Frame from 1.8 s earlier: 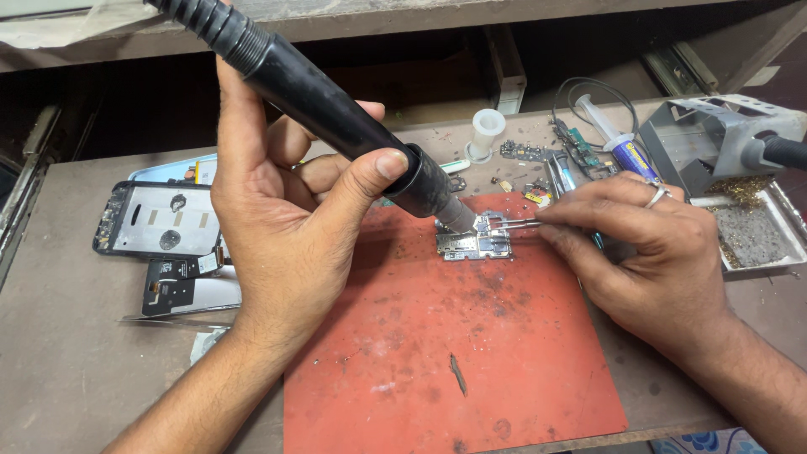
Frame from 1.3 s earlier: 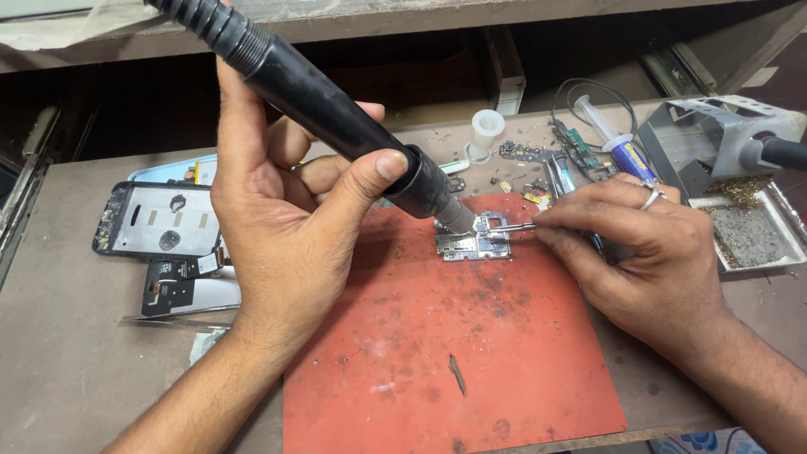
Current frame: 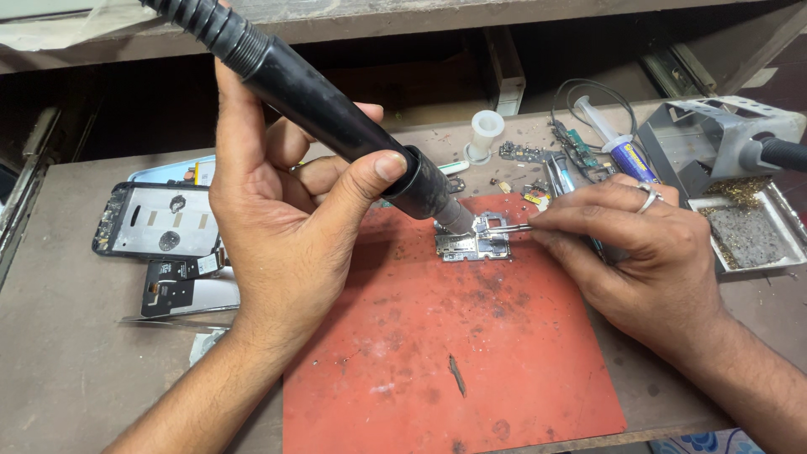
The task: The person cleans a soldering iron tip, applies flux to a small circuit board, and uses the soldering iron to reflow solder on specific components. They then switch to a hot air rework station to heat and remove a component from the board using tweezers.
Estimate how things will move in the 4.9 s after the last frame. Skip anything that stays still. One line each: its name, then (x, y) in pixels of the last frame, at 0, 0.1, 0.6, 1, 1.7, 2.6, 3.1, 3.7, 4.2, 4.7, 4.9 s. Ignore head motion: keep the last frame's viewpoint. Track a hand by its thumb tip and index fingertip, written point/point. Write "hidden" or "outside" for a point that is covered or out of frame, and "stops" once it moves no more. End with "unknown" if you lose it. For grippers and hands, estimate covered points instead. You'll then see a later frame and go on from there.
right hand: (542, 235)/(541, 223) (541, 236)/(540, 224) (544, 232)/(543, 218) (545, 232)/(543, 220) (543, 238)/(540, 224) (546, 231)/(547, 222) (548, 233)/(547, 221) (548, 234)/(547, 221) (549, 234)/(548, 221) (556, 225)/(551, 213) (553, 225)/(552, 214)

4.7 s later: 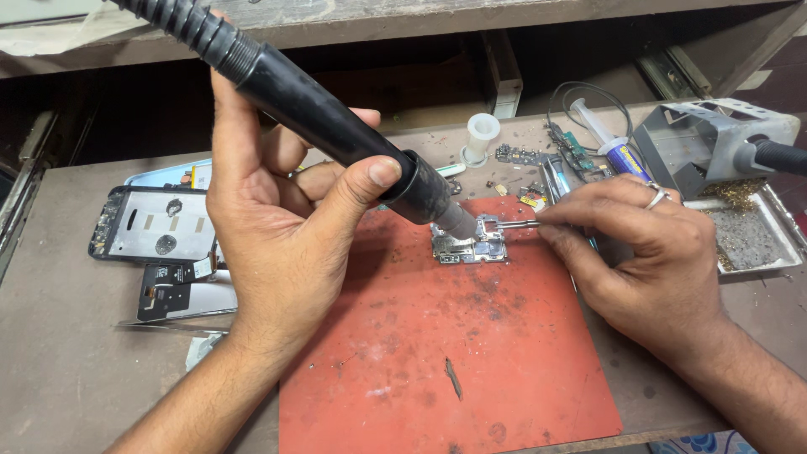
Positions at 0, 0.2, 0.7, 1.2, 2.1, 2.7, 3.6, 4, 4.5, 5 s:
black hot air gun handpiece: (327, 124) (331, 126) (328, 123) (331, 125) (317, 116) (320, 119) (324, 120) (325, 120) (325, 120) (328, 96)
curved metal tweezers: (535, 223) (533, 226) (531, 226) (531, 228) (535, 224) (533, 229) (534, 228) (537, 224) (541, 217) (592, 185)
left hand: (389, 163)/(232, 37) (393, 165)/(233, 41) (387, 163)/(229, 42) (392, 161)/(235, 39) (378, 152)/(213, 34) (382, 156)/(222, 35) (387, 159)/(229, 36) (387, 158)/(228, 34) (388, 160)/(213, 30) (386, 132)/(216, 10)
right hand: (552, 227)/(547, 215) (549, 227)/(548, 217) (548, 231)/(547, 218) (546, 232)/(545, 219) (551, 226)/(549, 216) (551, 231)/(549, 222) (549, 231)/(550, 223) (555, 228)/(551, 217) (558, 223)/(557, 213) (602, 193)/(600, 169)

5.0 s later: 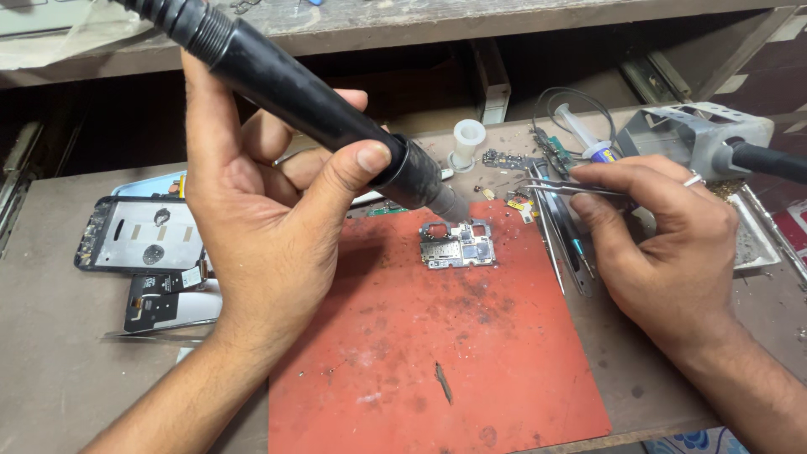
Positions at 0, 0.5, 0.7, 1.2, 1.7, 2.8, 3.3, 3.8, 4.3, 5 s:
black hot air gun handpiece: (311, 106) (326, 84) (328, 88) (330, 94) (323, 94) (320, 93) (325, 93) stops
curved metal tweezers: (575, 188) (559, 205) (559, 204) (563, 205) (531, 227) (536, 218) (542, 218) (616, 181) (575, 261) (568, 200)
left hand: (369, 141)/(197, 23) (387, 117)/outside (389, 125)/(220, 8) (394, 127)/(239, 6) (384, 127)/(228, 8) (383, 128)/(229, 6) (388, 131)/(237, 9) stops
right hand: (585, 195)/(582, 172) (574, 208)/(570, 195) (573, 208)/(569, 197) (572, 205)/(568, 190) (541, 231)/(506, 209) (543, 220)/(531, 215) (552, 216)/(513, 201) (570, 182)/(597, 142) (567, 258)/(523, 231) (567, 210)/(569, 191)

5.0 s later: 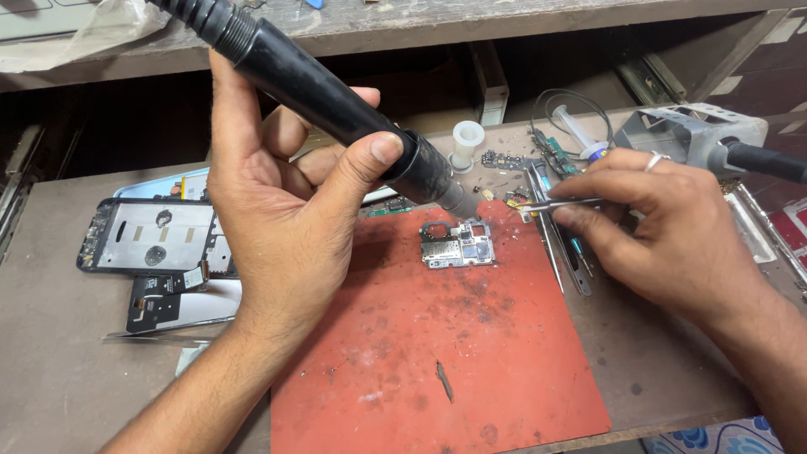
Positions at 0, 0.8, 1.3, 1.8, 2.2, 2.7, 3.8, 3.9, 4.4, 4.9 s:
curved metal tweezers: (564, 203) (561, 226) (563, 227) (561, 228) (566, 223) (569, 231) (566, 226) (569, 226) (581, 232) (583, 230)
right hand: (563, 213)/(565, 194) (571, 236)/(573, 224) (571, 240)/(575, 229) (568, 239)/(572, 225) (571, 235)/(576, 226) (567, 241)/(574, 230) (570, 238)/(576, 231) (572, 237)/(577, 229) (580, 242)/(584, 234) (584, 235)/(588, 227)

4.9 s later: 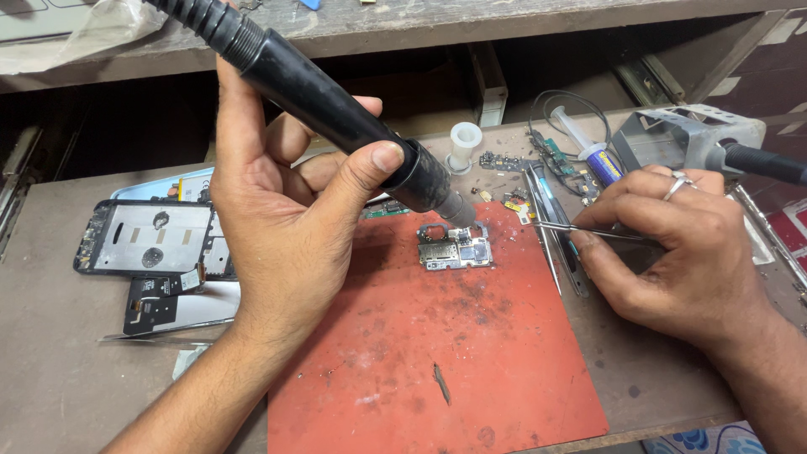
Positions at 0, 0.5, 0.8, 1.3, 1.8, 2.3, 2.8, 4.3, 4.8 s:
curved metal tweezers: (584, 231) (574, 219) (569, 220) (566, 222) (567, 223) (568, 222) (533, 220) (507, 233) (508, 233)
right hand: (585, 236)/(589, 228) (605, 228)/(582, 218) (584, 229)/(579, 218) (582, 232)/(576, 222) (583, 230)/(578, 222) (583, 229)/(576, 220) (564, 227)/(540, 221) (530, 239)/(512, 231) (530, 241)/(515, 232)

